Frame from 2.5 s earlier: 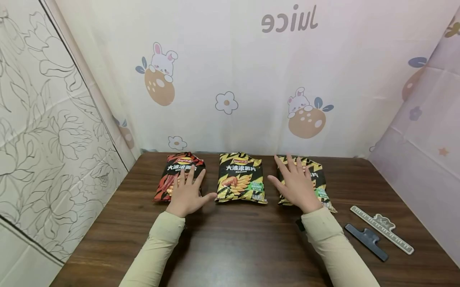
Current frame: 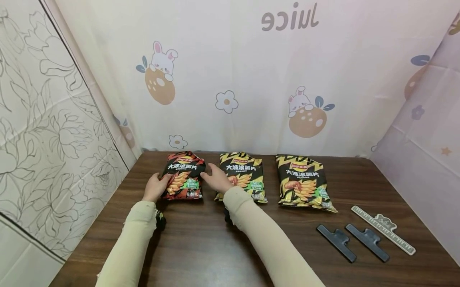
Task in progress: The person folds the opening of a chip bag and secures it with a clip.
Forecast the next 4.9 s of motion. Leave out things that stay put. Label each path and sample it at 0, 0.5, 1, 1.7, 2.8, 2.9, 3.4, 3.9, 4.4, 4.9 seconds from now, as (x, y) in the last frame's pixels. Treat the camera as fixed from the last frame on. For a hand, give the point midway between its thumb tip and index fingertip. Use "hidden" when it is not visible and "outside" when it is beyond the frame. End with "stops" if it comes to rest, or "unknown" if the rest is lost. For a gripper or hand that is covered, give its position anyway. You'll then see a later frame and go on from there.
red and black chip bag: (183, 175) (182, 176) (183, 175) (184, 176) (186, 179) (186, 180) (186, 181) (187, 182) (189, 185) (191, 187)
right hand: (211, 168) (207, 173) (204, 175) (206, 177) (211, 176) (211, 176) (212, 176) (214, 176) (218, 180) (220, 182)

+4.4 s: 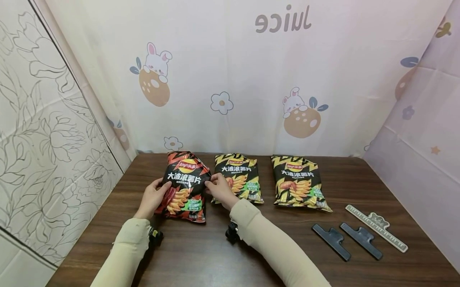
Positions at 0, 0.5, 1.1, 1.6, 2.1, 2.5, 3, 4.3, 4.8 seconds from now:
red and black chip bag: (185, 187) (187, 189) (191, 192) (197, 194) (203, 196) (209, 199) (216, 200) (236, 203) (240, 204)
left hand: (174, 180) (175, 181) (179, 184) (185, 186) (193, 188) (199, 190) (207, 191) (228, 196) (232, 197)
right hand: (213, 181) (216, 183) (222, 185) (228, 187) (236, 189) (243, 192) (250, 193) (272, 195) (276, 195)

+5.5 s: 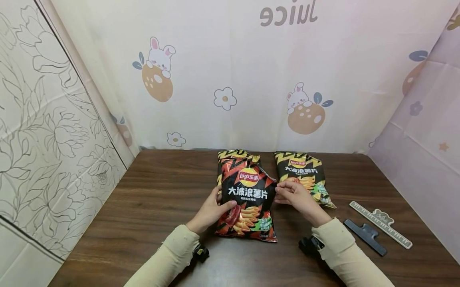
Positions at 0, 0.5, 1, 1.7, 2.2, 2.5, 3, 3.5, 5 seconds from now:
left hand: (239, 193) (239, 194) (239, 194) (239, 195) (238, 195) (238, 196) (230, 181) (229, 167) (261, 163)
right hand: (282, 190) (282, 183) stops

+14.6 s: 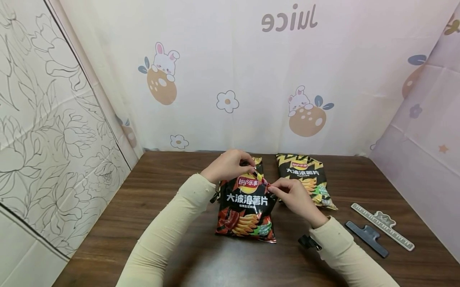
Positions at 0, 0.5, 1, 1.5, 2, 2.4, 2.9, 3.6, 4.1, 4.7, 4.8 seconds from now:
right hand: (276, 190) (275, 190) (276, 191) (277, 191) (281, 190) (292, 188) (312, 187) (340, 196) (349, 207) (346, 215) (345, 217)

